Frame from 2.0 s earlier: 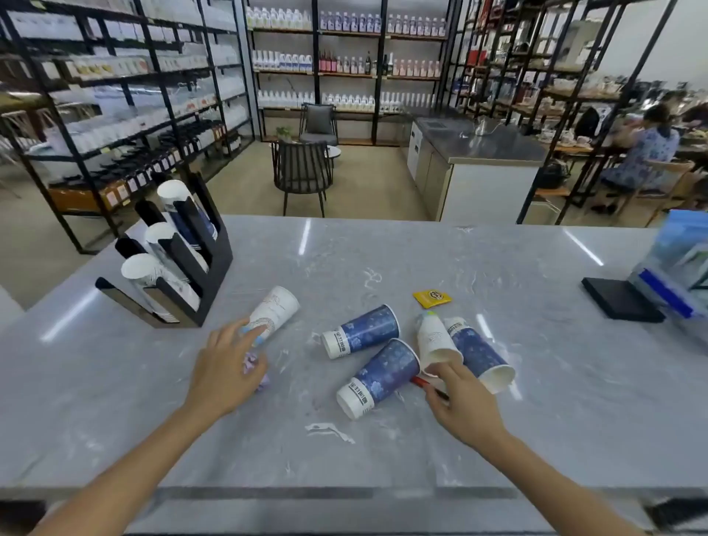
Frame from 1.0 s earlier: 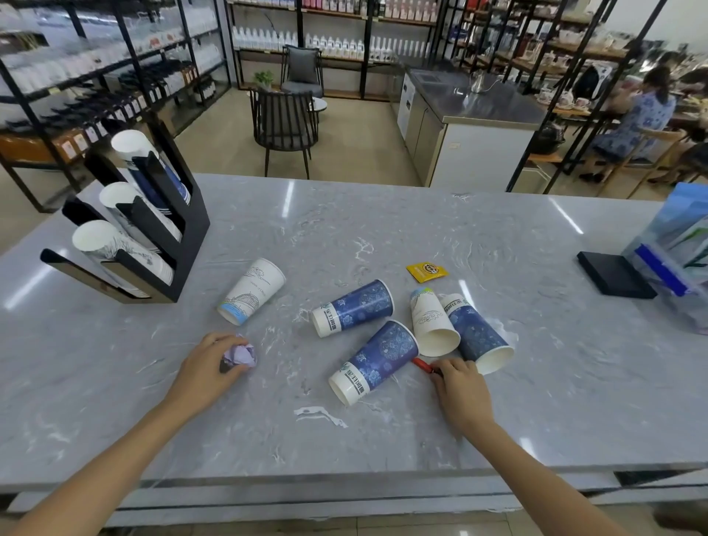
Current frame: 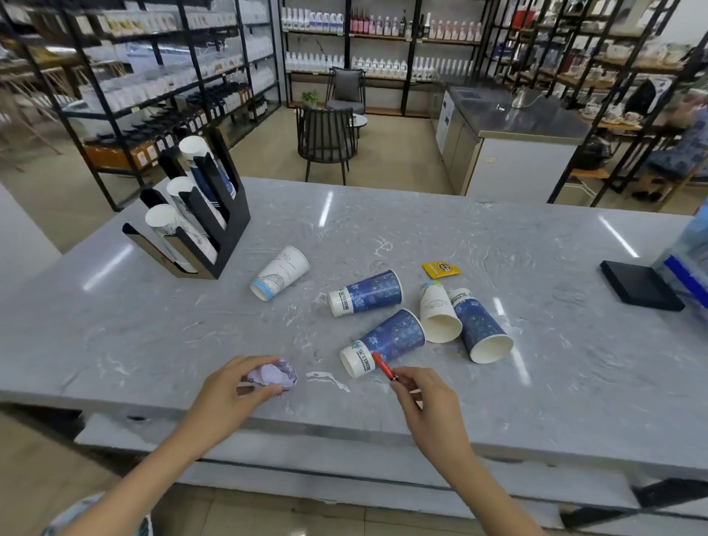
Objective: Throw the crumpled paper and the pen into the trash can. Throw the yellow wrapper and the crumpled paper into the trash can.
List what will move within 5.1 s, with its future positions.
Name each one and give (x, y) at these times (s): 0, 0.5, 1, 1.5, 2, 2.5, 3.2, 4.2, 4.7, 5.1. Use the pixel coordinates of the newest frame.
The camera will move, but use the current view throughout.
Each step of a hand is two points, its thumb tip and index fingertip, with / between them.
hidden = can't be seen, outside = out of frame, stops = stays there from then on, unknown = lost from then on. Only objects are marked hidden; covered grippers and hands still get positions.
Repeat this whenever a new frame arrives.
crumpled purple paper: (273, 376) (192, 440) (5, 523) outside outside outside outside outside outside hidden
red pen: (387, 370) (270, 416) (61, 480) outside outside outside outside hidden hidden hidden
left hand: (279, 391)/(281, 362) (201, 454)/(200, 423) (15, 527)/(26, 494) outside outside outside outside outside outside outside
right hand: (397, 386)/(394, 376) (295, 427)/(286, 415) (126, 478)/(103, 474) outside outside outside outside outside outside/(25, 528) outside/(25, 530)

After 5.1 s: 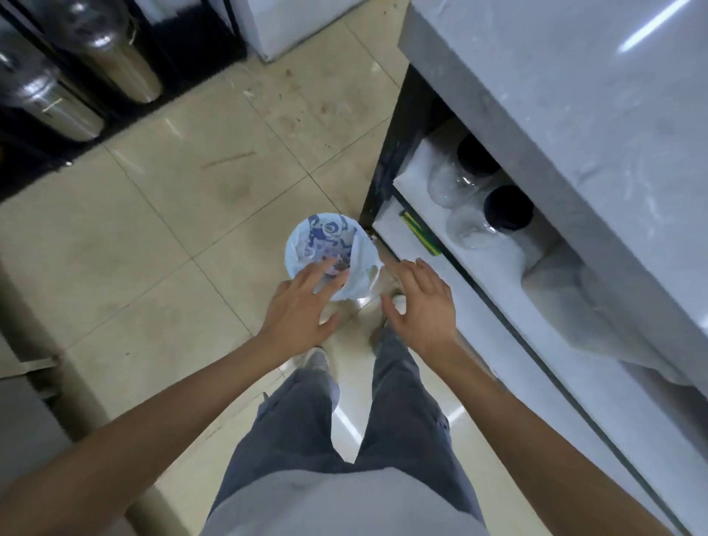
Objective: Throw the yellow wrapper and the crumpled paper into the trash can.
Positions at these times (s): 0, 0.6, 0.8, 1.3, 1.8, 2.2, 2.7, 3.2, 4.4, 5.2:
left hand: (341, 312)/(343, 271) (517, 434)/(543, 371) (654, 496)/(703, 440) outside outside outside outside outside outside outside
right hand: (386, 297)/(395, 267) (586, 458)/(619, 426) outside outside outside outside outside outside outside outside

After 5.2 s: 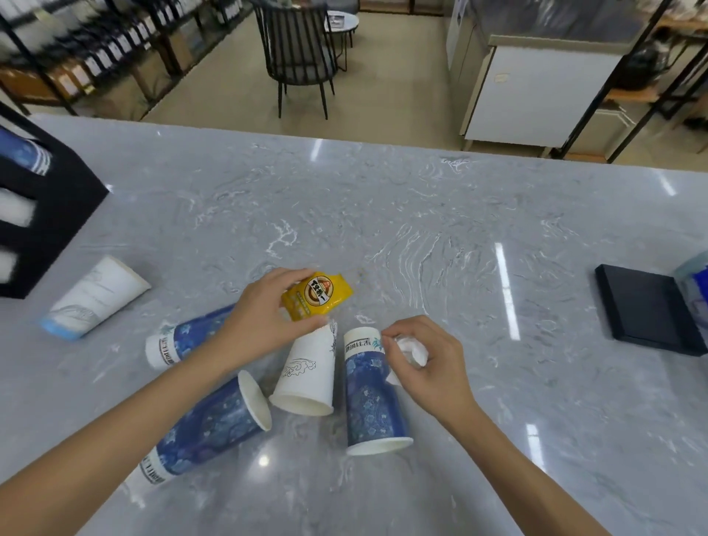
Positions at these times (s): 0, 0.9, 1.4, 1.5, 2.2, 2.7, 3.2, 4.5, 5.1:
yellow wrapper: (317, 294) (22, 436) outside outside outside outside outside outside outside
crumpled white paper: (408, 355) (72, 469) outside outside outside outside outside outside outside
left hand: (325, 321)/(316, 271) outside outside outside outside outside outside outside outside
right hand: (388, 340)/(386, 338) (31, 503)/(47, 448) outside outside outside outside outside outside outside

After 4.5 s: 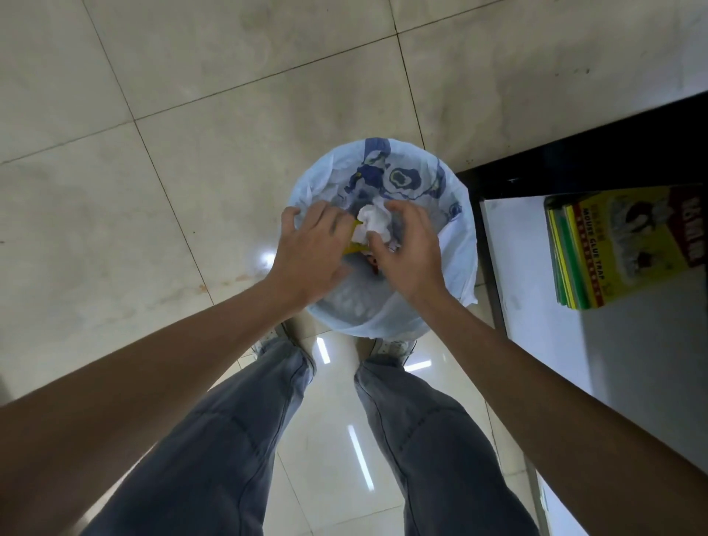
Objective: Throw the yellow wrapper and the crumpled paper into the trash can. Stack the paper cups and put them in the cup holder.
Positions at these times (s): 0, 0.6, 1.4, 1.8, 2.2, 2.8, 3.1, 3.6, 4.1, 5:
crumpled white paper: (374, 221) (398, 225) hidden hidden hidden hidden hidden hidden hidden hidden
left hand: (341, 263)/(342, 219) (329, 317)/(344, 235) unknown
right hand: (374, 232)/(389, 207) (411, 284)/(435, 237) unknown

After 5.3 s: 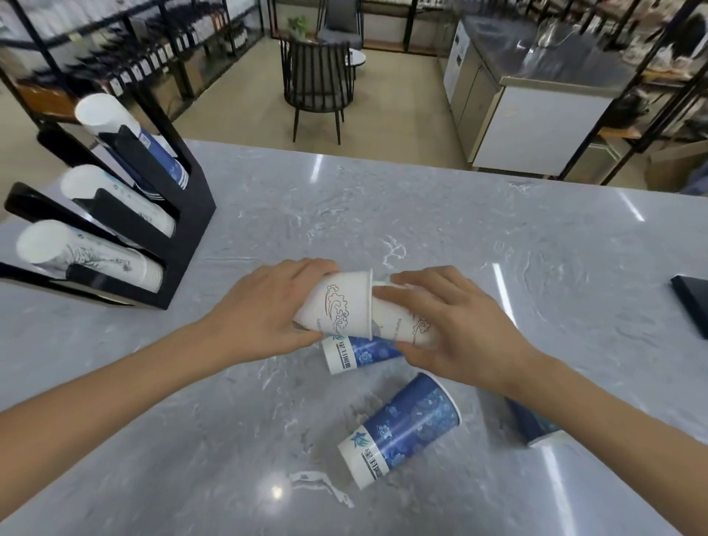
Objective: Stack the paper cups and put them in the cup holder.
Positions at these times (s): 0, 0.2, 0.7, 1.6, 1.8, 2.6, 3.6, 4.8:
white paper cup with blue band: (335, 304) (333, 310) (316, 343) (123, 373) (108, 379) (85, 396) (79, 402) (79, 402)
white paper cup with green and blue band: (398, 314) (394, 318) (359, 349) (115, 359) (75, 369) (31, 387) (43, 389) (43, 389)
blue patterned paper cup: (361, 353) (361, 353) (361, 353) (361, 353) (361, 353) (361, 353) (361, 353) (342, 339)
blue patterned paper cup: (400, 428) (400, 428) (400, 428) (400, 428) (400, 428) (400, 428) (400, 428) (420, 398)
left hand: (327, 333)/(336, 273) (325, 341)/(334, 280) (317, 369)/(316, 306) (115, 412)/(99, 339) (90, 421)/(76, 364) (49, 448)/(42, 364) (237, 332)/(262, 290) (315, 363)/(336, 314)
right hand: (404, 346)/(382, 290) (383, 349)/(377, 281) (331, 381)/(320, 319) (98, 402)/(48, 377) (50, 415)/(1, 404) (12, 431)/outside (339, 398)/(324, 357) (473, 421)/(437, 361)

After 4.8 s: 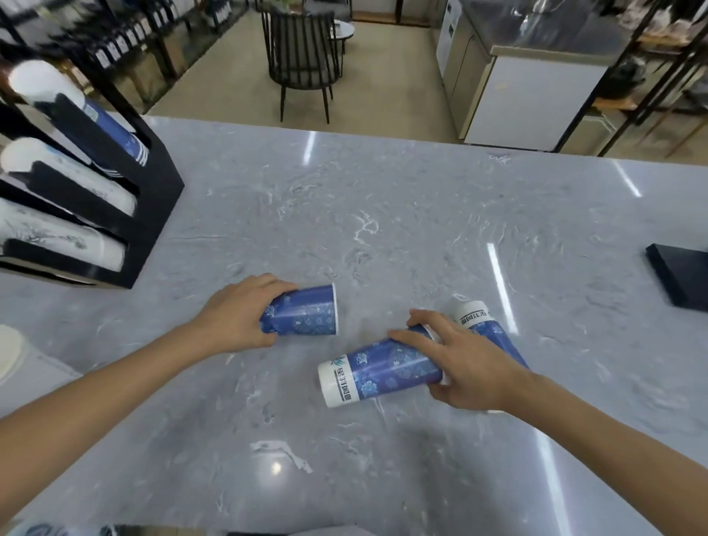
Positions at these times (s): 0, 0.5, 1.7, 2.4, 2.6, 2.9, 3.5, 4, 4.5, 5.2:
blue patterned paper cup: (300, 312) (308, 330) (377, 339) (379, 320) (385, 325) (392, 339) (364, 345) (250, 336) (144, 371) (116, 381)
blue patterned paper cup: (379, 368) (400, 325) (428, 342) (429, 323) (439, 331) (447, 346) (416, 346) (280, 317) (120, 351) (90, 363)
blue patterned paper cup: (493, 337) (493, 337) (496, 355) (482, 344) (474, 349) (465, 351) (420, 345) (302, 305) (145, 320) (122, 338)
left hand: (275, 336)/(297, 288) (281, 352)/(304, 298) (353, 362)/(375, 310) (352, 338)/(377, 294) (358, 344)/(384, 296) (365, 353)/(390, 305) (341, 367)/(359, 312) (255, 371)/(248, 306) (182, 387)/(147, 338) (153, 395)/(120, 349)
right hand: (430, 388)/(394, 331) (438, 354)/(410, 293) (476, 371)/(499, 310) (499, 394)/(501, 325) (484, 393)/(480, 321) (451, 392)/(458, 306) (394, 386)/(396, 303) (291, 347)/(268, 286) (134, 360)/(90, 343) (97, 381)/(64, 357)

